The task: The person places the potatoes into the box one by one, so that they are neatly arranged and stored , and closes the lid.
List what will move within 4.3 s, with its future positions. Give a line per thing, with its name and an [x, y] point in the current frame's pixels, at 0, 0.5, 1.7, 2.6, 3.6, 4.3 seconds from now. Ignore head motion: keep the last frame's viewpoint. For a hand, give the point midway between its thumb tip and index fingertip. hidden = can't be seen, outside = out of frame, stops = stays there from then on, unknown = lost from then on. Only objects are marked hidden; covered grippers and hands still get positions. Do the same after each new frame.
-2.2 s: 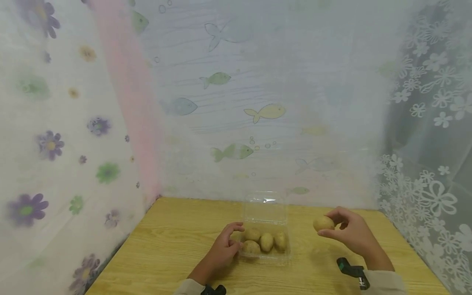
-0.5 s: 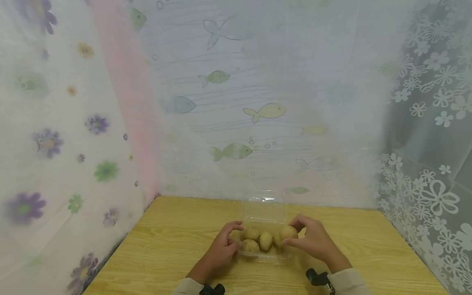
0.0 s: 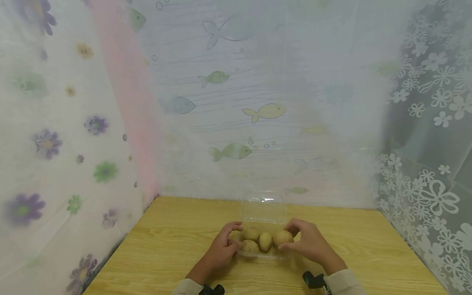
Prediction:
yellow potato: [283, 239] [280, 243] [278, 249] [274, 253] stops
right hand: [278, 240] [276, 246] [273, 250] stops

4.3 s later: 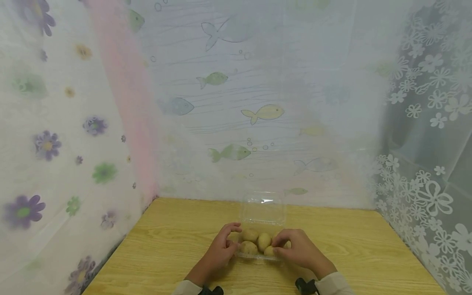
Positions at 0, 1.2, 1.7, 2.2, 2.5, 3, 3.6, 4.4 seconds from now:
clear plastic box with hinged lid: [262, 235] [262, 235] [262, 235] [265, 238] [264, 236] [264, 235] [264, 241] [267, 249]
left hand: [239, 237] [230, 212] [225, 207] [228, 206] [229, 206] [232, 207] [233, 213] [234, 227]
right hand: [270, 249] [285, 208] [293, 206] [293, 205] [292, 204] [289, 204] [292, 211] [292, 228]

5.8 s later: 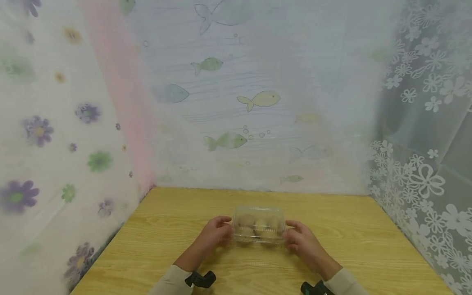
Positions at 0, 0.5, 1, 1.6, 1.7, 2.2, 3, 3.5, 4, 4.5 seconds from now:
left hand: [230, 222] [231, 227] [232, 231] [233, 240] stops
right hand: [282, 226] [281, 230] [281, 231] [281, 238] [281, 239] [281, 246] stops

